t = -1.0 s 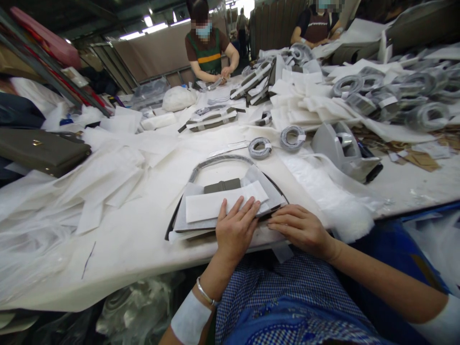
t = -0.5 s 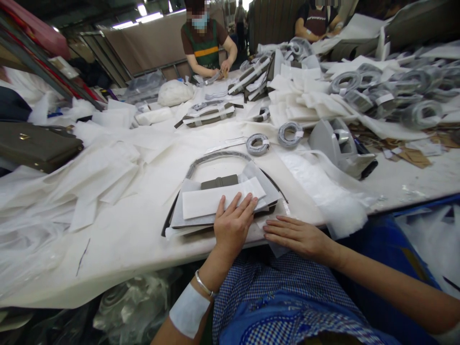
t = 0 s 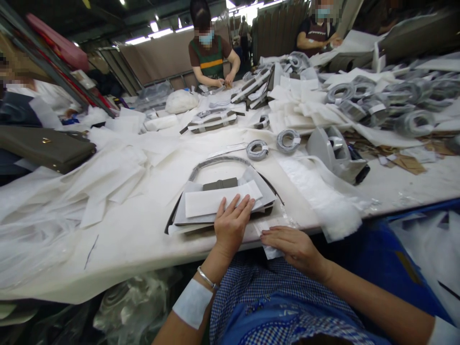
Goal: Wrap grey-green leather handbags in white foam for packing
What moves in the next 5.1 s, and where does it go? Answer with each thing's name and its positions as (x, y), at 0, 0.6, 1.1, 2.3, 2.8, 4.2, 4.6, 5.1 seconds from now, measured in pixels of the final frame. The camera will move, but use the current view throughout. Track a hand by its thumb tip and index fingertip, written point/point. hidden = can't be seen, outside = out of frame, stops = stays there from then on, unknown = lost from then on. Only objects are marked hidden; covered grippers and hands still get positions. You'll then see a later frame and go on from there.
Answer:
thin white foam strip: (269, 241) (259, 208) (254, 202) (254, 200) (254, 198) (254, 201) (254, 203) (253, 199)
right hand: (281, 242)/(262, 243) (268, 204)/(255, 206) (247, 194)/(249, 191) (338, 138)/(339, 147) unknown

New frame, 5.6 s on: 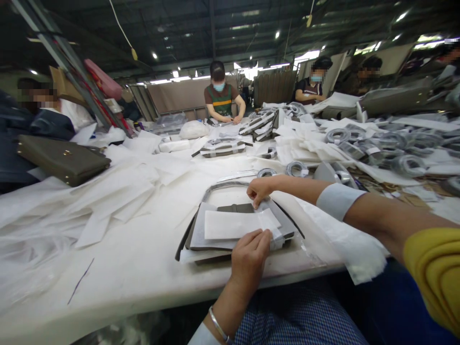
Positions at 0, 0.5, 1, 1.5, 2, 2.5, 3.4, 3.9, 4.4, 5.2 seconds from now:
grey-green leather handbag: (234, 225) (235, 226) (235, 228) (240, 221) (248, 222) (248, 221) (239, 210) (240, 204) (238, 201) (270, 232)
thin white foam strip: (271, 228) (274, 230) (274, 228) (270, 213) (278, 211) (281, 214) (260, 200) (257, 196) (255, 192) hidden
thin white foam strip: hidden hidden hidden hidden hidden hidden (315, 203) (295, 277) (270, 238) (243, 196)
left hand: (268, 242)/(273, 232) (267, 243)/(275, 234) (267, 246)/(277, 236) (237, 249)/(247, 228) (235, 246)/(239, 228) (241, 252)/(242, 228) (221, 241)/(217, 221) (221, 239)/(215, 219) (219, 237)/(213, 218) (259, 261)/(264, 247)
right hand: (256, 209)/(255, 202) (264, 228)/(247, 202) (258, 204)/(251, 202) (278, 242)/(260, 225) (289, 238)/(274, 228) (283, 247)/(286, 250) (306, 219)/(301, 219) (259, 242)/(257, 218) unknown

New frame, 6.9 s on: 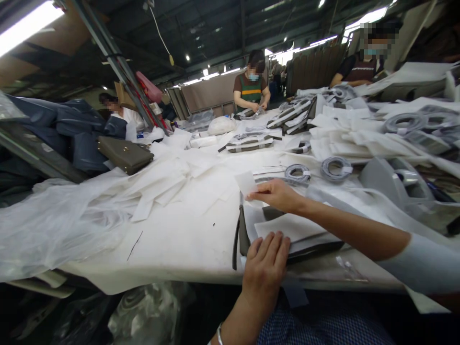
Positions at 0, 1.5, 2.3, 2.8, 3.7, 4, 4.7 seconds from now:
grey-green leather handbag: (287, 230) (283, 229) (293, 227) (294, 227) (295, 227) (297, 229) (291, 228)
thin white foam strip: (249, 196) (272, 245) (283, 255) (286, 261) (292, 291) (300, 304) (275, 243)
left hand: (284, 255)/(289, 238) (280, 260)/(278, 240) (275, 256)/(280, 239) (280, 261)/(283, 241) (275, 258)/(283, 243) (273, 259)/(282, 243) (271, 256)/(276, 247)
right hand: (249, 198)/(248, 201) (254, 214)/(259, 219) (301, 268)/(288, 269) (305, 273)/(292, 272) (308, 316)/(289, 312) (323, 333)/(300, 331) (270, 231)/(267, 234)

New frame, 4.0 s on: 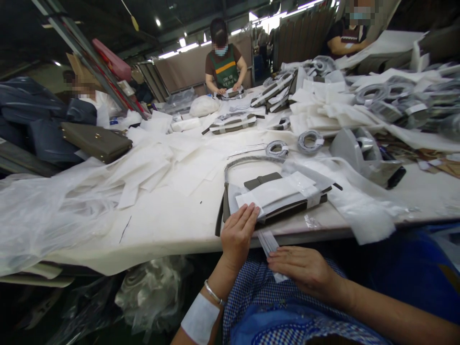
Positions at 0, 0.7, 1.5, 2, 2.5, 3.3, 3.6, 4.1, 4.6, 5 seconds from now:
grey-green leather handbag: (272, 196) (267, 195) (262, 196) (267, 194) (267, 193) (266, 194) (260, 196) (261, 200) (262, 199) (263, 196)
thin white foam strip: (308, 190) (302, 187) (303, 185) (304, 184) (304, 183) (301, 182) (300, 185) stops
thin white foam strip: (272, 251) (254, 210) (252, 208) (252, 208) (253, 208) (252, 208) (251, 207) (255, 213) (255, 211) (253, 209)
left hand: (252, 222)/(259, 209) (250, 220)/(254, 212) (249, 222)/(254, 206) (251, 221)/(254, 205) (250, 221)/(253, 206) (249, 219)/(250, 205) (249, 221)/(252, 207) stops
right hand: (287, 268)/(270, 269) (250, 200)/(247, 204) (268, 182)/(264, 180) (386, 128)/(393, 142) (413, 140)/(406, 142) (365, 198)/(360, 195) (281, 210)/(278, 211) (254, 205)/(253, 205) (249, 205)/(248, 201) (245, 199)/(242, 190)

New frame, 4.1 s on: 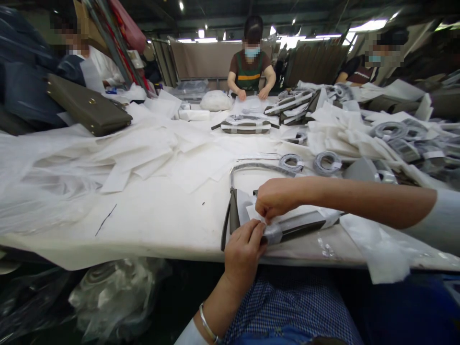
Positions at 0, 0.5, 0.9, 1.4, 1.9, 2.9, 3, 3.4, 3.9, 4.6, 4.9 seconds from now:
left hand: (260, 238)/(265, 225) (261, 238)/(268, 225) (261, 239)/(268, 225) (263, 239)/(270, 227) (262, 239)/(270, 227) (264, 240)/(270, 227) (264, 240)/(271, 228) (264, 240)/(270, 227) (263, 240)/(270, 226) (261, 242)/(276, 232) (258, 249)/(273, 238)
right hand: (270, 220)/(268, 220) (263, 219)/(262, 214) (258, 211)/(255, 200) (261, 218)/(242, 189) (255, 199)/(249, 189) (258, 194)/(260, 197) (259, 194)/(260, 197) (255, 192)/(258, 194) (251, 189)/(247, 188) (251, 201)/(247, 196) (266, 183)/(260, 183)

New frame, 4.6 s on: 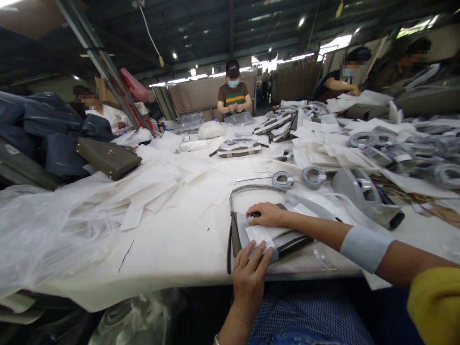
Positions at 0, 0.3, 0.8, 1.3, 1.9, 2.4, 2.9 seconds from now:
grey-green leather handbag: (270, 234) (272, 231) (274, 218) (277, 213) (295, 218) (291, 240) (295, 233)
coiled wrapped strap: (282, 180) (282, 180) (282, 180) (301, 181) (356, 183) (282, 203) (277, 201)
thin white foam strip: hidden hidden (307, 208) (316, 198) (342, 204) hidden hidden
thin white foam strip: (264, 244) (266, 242) (249, 231) (251, 224) (261, 230) hidden hidden
left hand: (260, 259)/(271, 249) (257, 266)/(268, 254) (232, 218)/(220, 208) (233, 211)/(221, 192) (276, 176)/(264, 197) (288, 180)/(278, 178) (277, 183)/(269, 194)
right hand: (249, 221)/(246, 217) (259, 204)/(255, 204) (309, 196)/(308, 184) (292, 182)/(285, 175) (369, 188)/(352, 194) (292, 196)/(273, 190) (322, 212)/(305, 208)

